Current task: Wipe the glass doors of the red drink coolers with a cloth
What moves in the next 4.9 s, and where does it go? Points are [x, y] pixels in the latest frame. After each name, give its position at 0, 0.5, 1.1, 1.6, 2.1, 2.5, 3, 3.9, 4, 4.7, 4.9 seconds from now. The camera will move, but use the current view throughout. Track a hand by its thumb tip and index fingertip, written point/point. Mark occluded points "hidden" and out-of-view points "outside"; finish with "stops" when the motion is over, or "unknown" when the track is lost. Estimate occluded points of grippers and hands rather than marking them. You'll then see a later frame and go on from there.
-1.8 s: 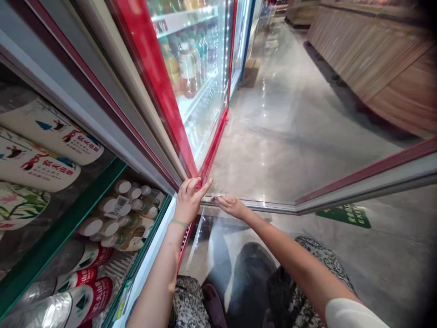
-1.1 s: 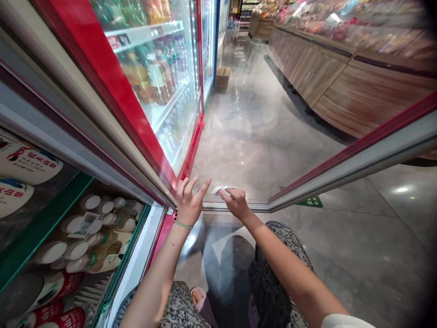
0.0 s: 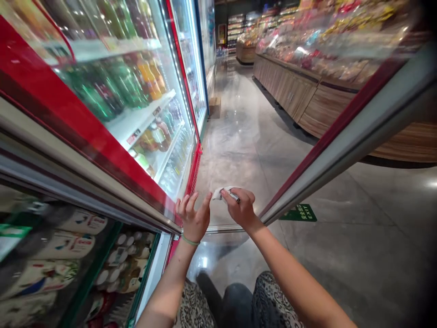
red-framed glass cooler door: [218, 114] [218, 114] [218, 114] [218, 114] outside hidden hidden hidden hidden hidden hidden

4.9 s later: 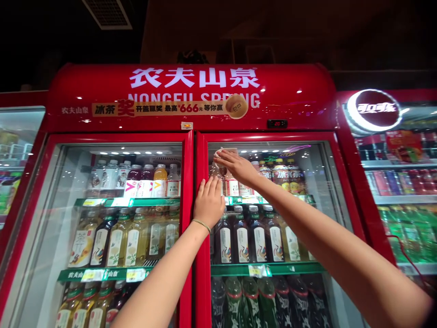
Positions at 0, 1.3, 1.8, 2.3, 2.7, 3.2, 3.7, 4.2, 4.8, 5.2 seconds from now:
small white cloth: [226, 154] [261, 145] [284, 154] [310, 148] [323, 146] [328, 156] [323, 161] [318, 161] [291, 168] [286, 161]
left hand: [222, 196]/[222, 181] [253, 187]/[254, 175] [253, 189]/[255, 176] [254, 190]/[255, 176] [254, 190]/[255, 176] [254, 190]/[256, 176] [254, 190]/[256, 176] [253, 191]/[254, 177] [252, 190]/[252, 179] [249, 189]/[248, 180]
right hand: [225, 162]/[211, 155] [263, 156]/[250, 149] [280, 162]/[269, 156] [301, 157]/[291, 146] [313, 154]/[303, 142] [323, 161]/[318, 145] [321, 171]/[312, 157] [303, 170]/[300, 153] [290, 177]/[282, 162] [283, 171]/[273, 158]

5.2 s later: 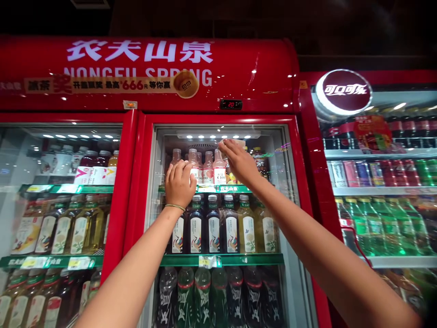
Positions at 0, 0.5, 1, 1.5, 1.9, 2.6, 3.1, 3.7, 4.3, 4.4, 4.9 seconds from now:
small white cloth: [234, 145] [225, 144] [206, 147] [182, 136] [165, 140] [185, 155] [228, 152] [283, 157] [227, 179] [243, 174] [295, 186]
left hand: [191, 175]/[193, 165] [187, 174]/[190, 163] [182, 175]/[187, 166] [161, 181]/[169, 173] [152, 189]/[161, 186] [152, 192]/[159, 190] [171, 188]/[179, 180] [178, 193]/[187, 179] stops
right hand: [231, 155]/[219, 141] [219, 154]/[208, 141] [204, 152]/[195, 142] [178, 145]/[167, 137] [164, 151]/[149, 146] [184, 163]/[170, 156] [221, 162]/[213, 148] [278, 164]/[275, 149] [230, 188]/[217, 171] [245, 185]/[234, 168] [288, 194]/[289, 177]

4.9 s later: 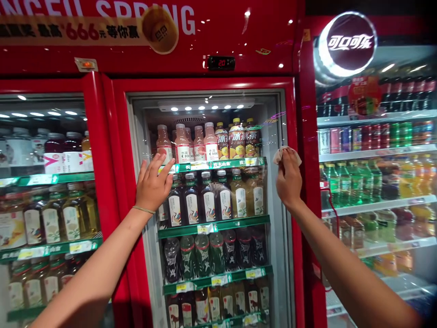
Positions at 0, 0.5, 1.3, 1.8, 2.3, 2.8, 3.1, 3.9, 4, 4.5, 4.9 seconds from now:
small white cloth: [287, 156] [211, 151] [169, 158] [248, 150] [264, 165] [187, 169] [152, 175] [217, 170] [232, 168] [285, 162] [243, 170]
left hand: [170, 175]/[175, 159] [143, 184]/[153, 180] [125, 202]/[135, 196] [146, 201]/[158, 193] [148, 200]/[159, 193] [134, 200]/[144, 194] [116, 207]/[127, 198] [150, 204]/[161, 195] [154, 203]/[166, 192] [158, 201]/[171, 186] [151, 197]/[160, 181]
right hand: [279, 164]/[282, 147] [208, 163]/[202, 141] [174, 171]/[152, 157] [247, 161]/[241, 144] [259, 173]/[263, 157] [184, 181]/[177, 161] [148, 188]/[134, 172] [217, 180]/[206, 167] [231, 177]/[222, 163] [279, 172]/[279, 157] [236, 180]/[238, 161]

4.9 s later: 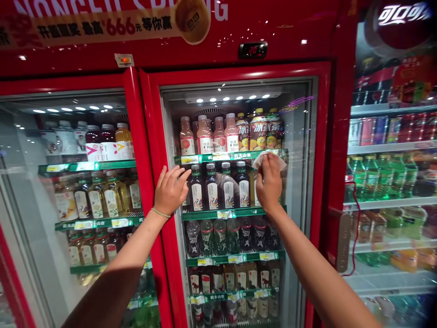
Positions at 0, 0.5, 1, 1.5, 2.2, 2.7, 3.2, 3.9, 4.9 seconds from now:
small white cloth: [268, 162] [194, 171] [203, 182] [288, 168] [212, 159] [182, 151] [293, 137] [202, 165] [189, 195]
left hand: [183, 184]/[192, 171] [157, 190]/[167, 176] [170, 196]/[181, 184] [185, 195]/[199, 183] [177, 197]/[188, 190] [158, 186]/[167, 177] [179, 178]/[188, 171] [170, 179]/[177, 170] [173, 192]/[183, 185]
right hand: [260, 172]/[264, 153] [190, 185]/[180, 167] [207, 194]/[192, 184] [286, 180]/[283, 164] [209, 169]/[200, 154] [189, 162]/[174, 149] [289, 147]/[291, 131] [202, 177]/[192, 159] [190, 214]/[176, 202]

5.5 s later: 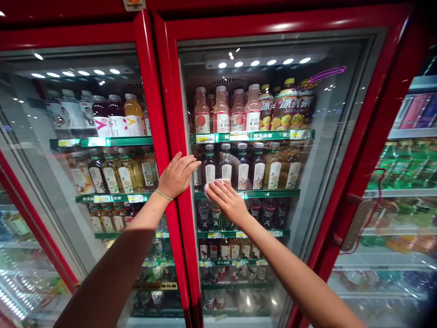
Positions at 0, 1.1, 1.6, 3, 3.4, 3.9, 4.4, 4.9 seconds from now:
small white cloth: [214, 188] [261, 159] [266, 158] [262, 159] [293, 155] [298, 165] [311, 169] [335, 159]
left hand: [188, 172]/[202, 163] [195, 175]/[206, 165] [195, 175]/[207, 165] [198, 180]/[211, 170] [245, 171]/[259, 159] [250, 169]/[263, 155] stops
right hand: [220, 196]/[207, 186] [253, 175]/[250, 160] [257, 174]/[255, 159] [263, 175]/[256, 158] [290, 171]/[286, 157] [295, 178]/[297, 165] [305, 179]/[303, 166] [317, 172]/[322, 154]

